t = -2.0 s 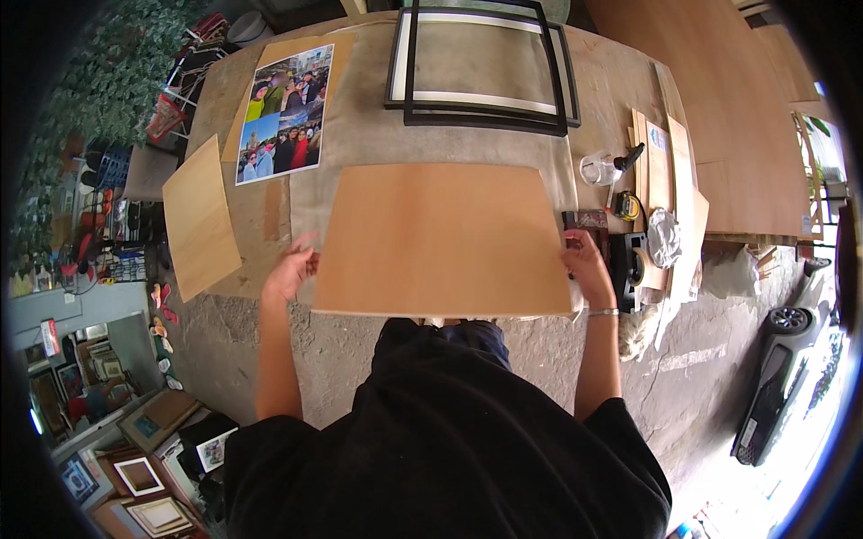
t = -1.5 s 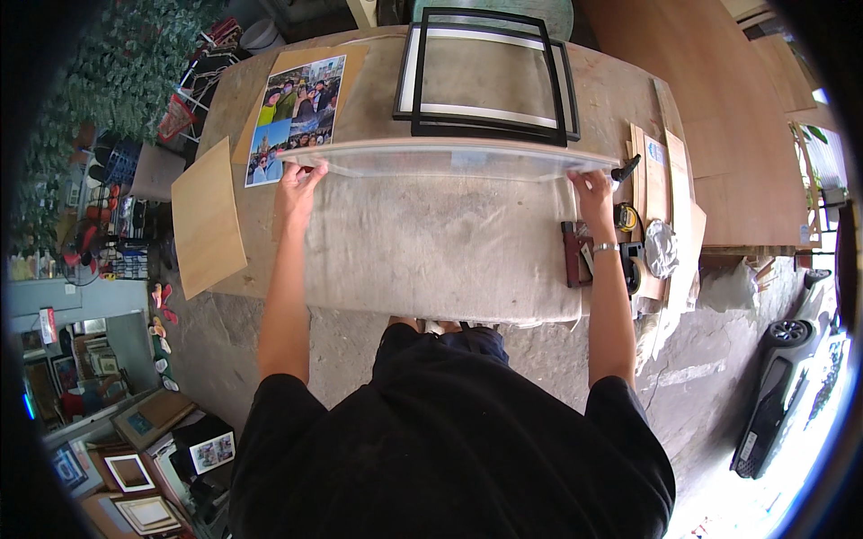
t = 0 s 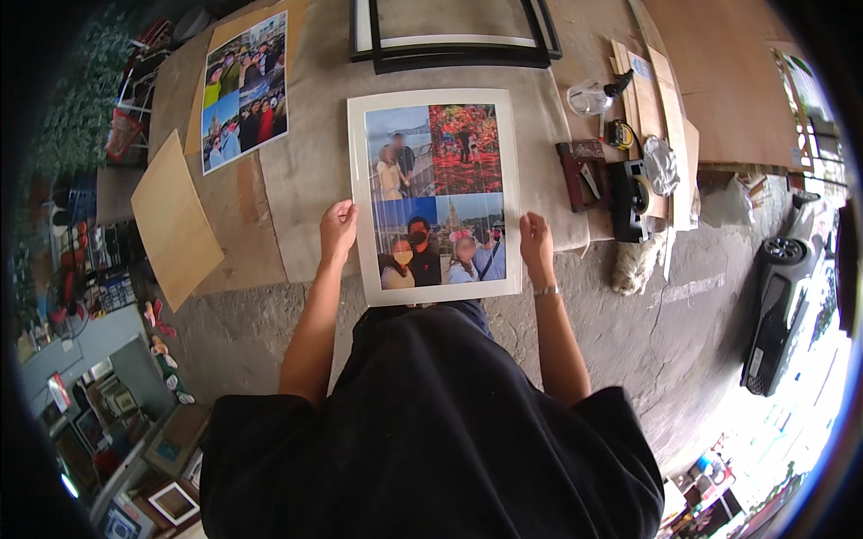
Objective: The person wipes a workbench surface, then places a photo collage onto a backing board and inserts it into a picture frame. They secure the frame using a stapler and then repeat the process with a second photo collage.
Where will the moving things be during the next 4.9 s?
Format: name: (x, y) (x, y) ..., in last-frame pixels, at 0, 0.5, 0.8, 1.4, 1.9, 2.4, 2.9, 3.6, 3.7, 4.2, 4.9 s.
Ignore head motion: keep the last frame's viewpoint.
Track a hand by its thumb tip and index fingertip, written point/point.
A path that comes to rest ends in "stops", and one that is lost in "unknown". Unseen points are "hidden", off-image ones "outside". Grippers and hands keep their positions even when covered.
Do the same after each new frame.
left hand: (355, 205)/(350, 204) (362, 207)/(350, 209) (354, 217)/(345, 219) (353, 168)/(346, 167) (390, 337)/(392, 337) (402, 334)/(410, 330) (383, 327)/(376, 324) (385, 296)/(370, 287) (386, 293)/(372, 286) (380, 293)/(367, 288) (361, 249)/(355, 248)
right hand: (526, 218)/(526, 218) (520, 212)/(521, 207) (527, 214)/(529, 212) (526, 147)/(528, 145) (412, 114)/(410, 102) (414, 118)/(406, 104) (458, 131)/(459, 109) (521, 283)/(534, 273) (522, 280)/(535, 271) (518, 283)/(530, 276) (524, 234)/(524, 227)

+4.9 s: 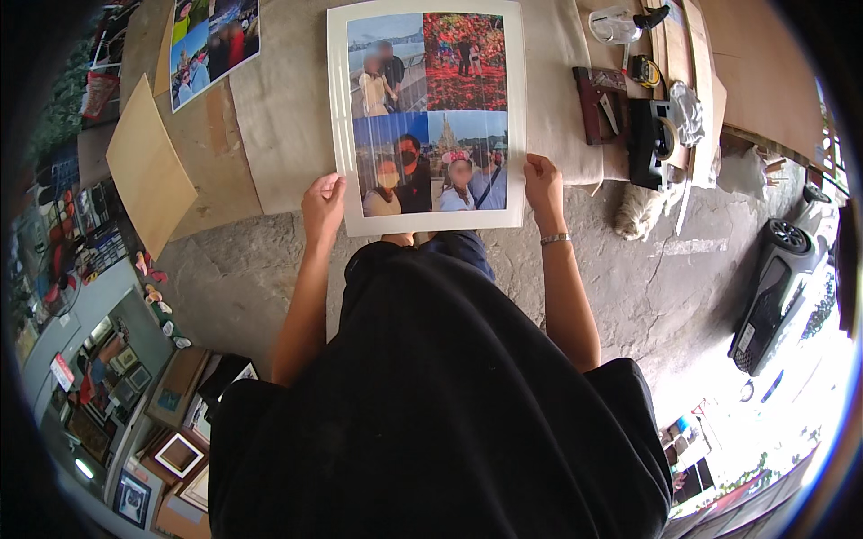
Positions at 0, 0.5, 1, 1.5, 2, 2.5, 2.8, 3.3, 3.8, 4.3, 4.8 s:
black picture frame: outside outside outside outside (426, 113) (437, 110) (432, 106) (438, 111) stops
left hand: (343, 176)/(338, 174) (322, 75)/(327, 87) outside outside (337, 239)/(332, 221) (352, 211)/(348, 198) (349, 209)/(344, 196) (365, 214)/(360, 209) (366, 221)/(367, 214) (351, 218)/(362, 202) (342, 178)/(351, 163)
right hand: (527, 163)/(528, 157) (529, 76)/(528, 78) outside/(589, 1) (596, 13)/(587, 17) (526, 230)/(526, 220) (532, 206)/(531, 202) (524, 202)/(531, 197) (525, 210)/(521, 210) (526, 214)/(522, 211) (536, 212)/(524, 204) (537, 214)/(527, 197)

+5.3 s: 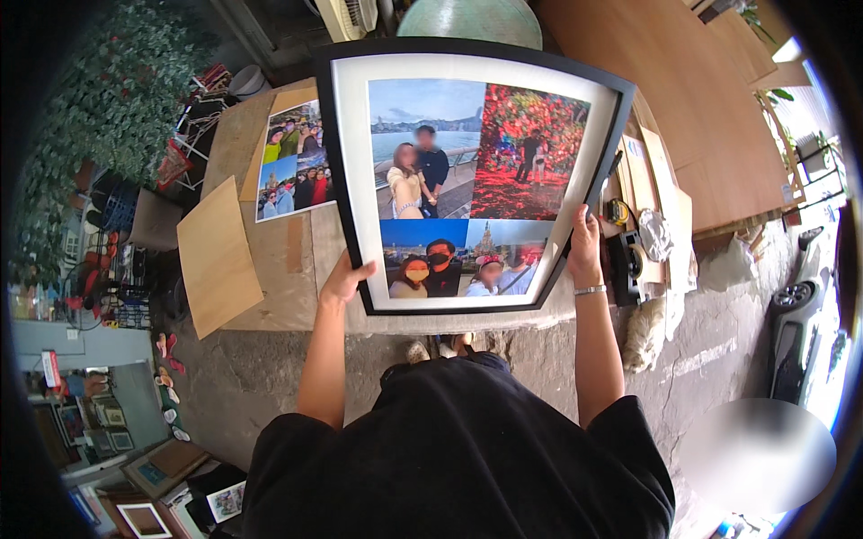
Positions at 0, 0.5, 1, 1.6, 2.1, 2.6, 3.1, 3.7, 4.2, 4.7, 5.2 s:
matted photo collage on wooden backing board: (469, 216) (456, 206) (460, 206) (467, 210) (453, 207) (457, 208) (458, 218) (444, 246) (443, 233) (457, 218) (457, 218)
black picture frame: (469, 209) (455, 194) (460, 194) (467, 195) (455, 196) (458, 195) (458, 217) (443, 247) (442, 234) (450, 217) (450, 217)
left hand: (378, 261)/(375, 241) (318, 191)/(345, 177) (294, 134)/(311, 161) (301, 117)/(317, 138) (256, 158)/(286, 120) (327, 202)/(340, 187) (345, 146)/(347, 139) (442, 171)/(439, 165) (442, 177)/(440, 160) (408, 276)/(410, 275) (405, 237)/(410, 240)
right hand: (581, 207)/(563, 206) (567, 204)/(554, 207) (632, 141)/(604, 142) (643, 156)/(618, 128) (641, 154)/(607, 122) (583, 194)/(571, 178) (592, 162)/(577, 153) (451, 313)/(448, 319) (442, 313)/(441, 328) (567, 192)/(560, 166) (583, 278)/(597, 236)

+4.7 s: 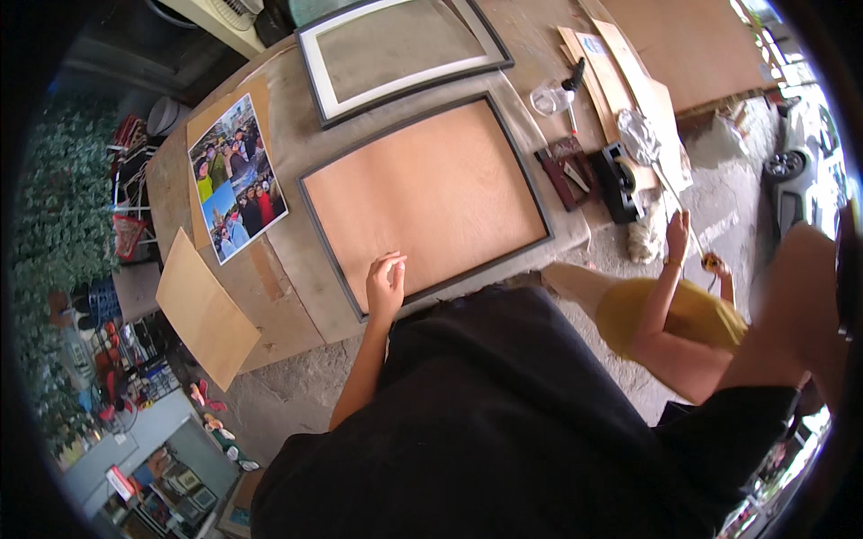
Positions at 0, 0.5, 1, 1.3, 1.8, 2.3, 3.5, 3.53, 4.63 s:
dark red framing stapler: (566, 172) (566, 172) (566, 172) (560, 162) (581, 175) (501, 141) (470, 156) (470, 155) (417, 196)
left hand: (402, 261)/(403, 258) (384, 222)/(389, 221) (428, 216)/(433, 215) (426, 167)/(426, 161) (460, 121)/(451, 114) (463, 131)/(460, 122) (436, 148)/(431, 138) (435, 147)/(430, 138) (379, 167)/(376, 156)
right hand: (575, 244)/(559, 200) (597, 315)/(607, 258) (611, 222)/(616, 155) (552, 191)/(569, 162) (581, 197)/(588, 187) (504, 148)/(509, 161) (469, 161)/(476, 172) (468, 160)/(477, 172) (409, 206)/(422, 207)

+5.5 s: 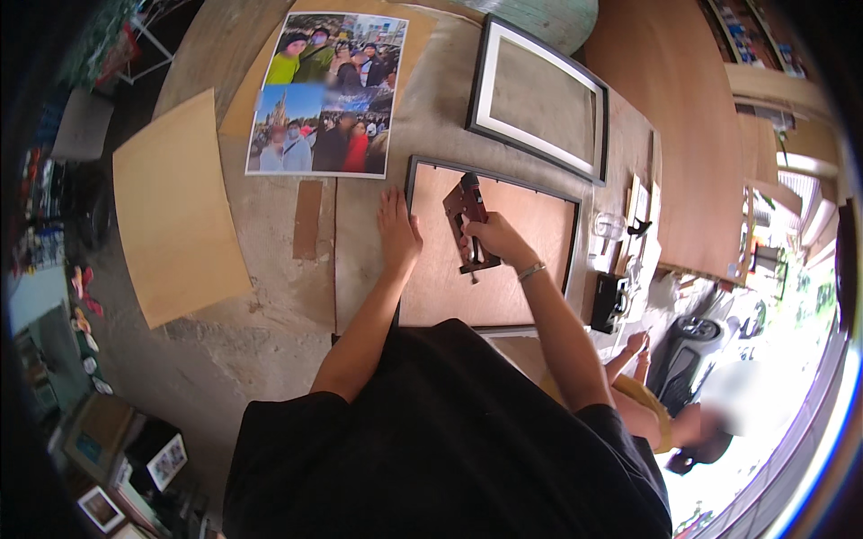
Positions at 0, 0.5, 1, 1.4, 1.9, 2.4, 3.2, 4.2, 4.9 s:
matted photo collage on wooden backing board: (492, 256) (492, 256) (492, 256) (492, 256) (492, 256) (492, 256) (492, 256) (488, 241) (636, 172)
black picture frame: (492, 256) (492, 256) (492, 256) (492, 256) (492, 256) (492, 256) (492, 256) (487, 241) (635, 171)
dark red framing stapler: (469, 224) (452, 185) (457, 254) (441, 254) (442, 325) (438, 308) (595, 286) (621, 292) (621, 292)
left hand: (415, 213)/(402, 187) (423, 216)/(409, 191) (419, 256)/(405, 233) (417, 260)/(402, 237) (408, 324)/(400, 296) (399, 307)/(394, 279) (344, 301)/(333, 274) (429, 309)/(427, 322) (478, 33)/(455, 24)
right hand: (468, 228)/(466, 231) (472, 199)/(474, 193) (478, 261)/(476, 250) (463, 257)/(466, 249) (466, 331)/(467, 320) (460, 323)/(456, 303) (582, 292)/(586, 291) (480, 167)/(482, 154) (600, 220)/(612, 218)

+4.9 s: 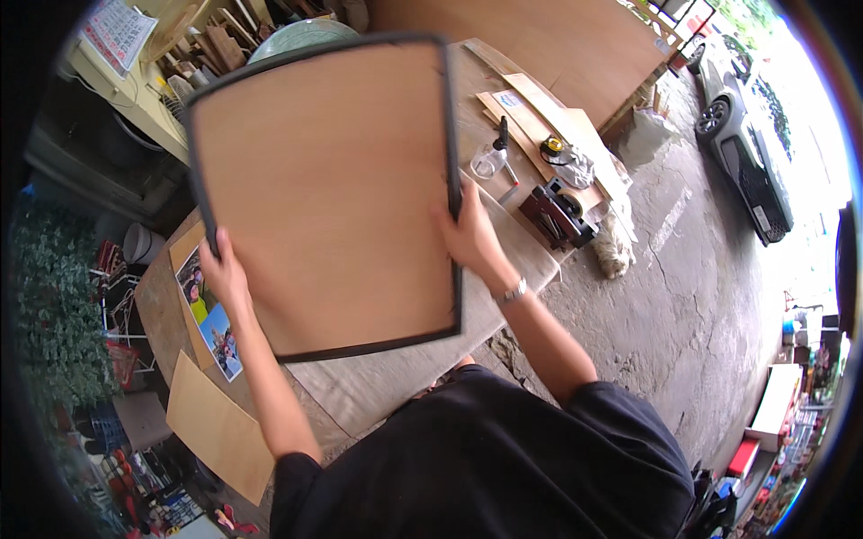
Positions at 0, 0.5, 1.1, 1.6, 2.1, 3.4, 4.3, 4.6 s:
matted photo collage on wooden backing board: (330, 202) (414, 289) stops
black picture frame: (330, 202) (414, 289) stops
dark red framing stapler: (547, 216) (547, 216) (542, 226) (488, 223) (453, 222) (432, 302) (486, 299) (501, 301)
left hand: (229, 232)/(226, 234) (376, 225)/(368, 221) (405, 236)/(394, 230) (413, 233)/(405, 229) (420, 234)/(412, 230) (445, 281)/(438, 292) (436, 303)/(434, 316) (435, 296)/(443, 289)
right hand: (434, 209)/(450, 188) (453, 355)/(450, 362) (558, 245)/(561, 232) (508, 238)/(510, 242) (468, 231)/(477, 239) (443, 300)/(453, 318) (481, 233)/(473, 228) (495, 215)/(493, 207)

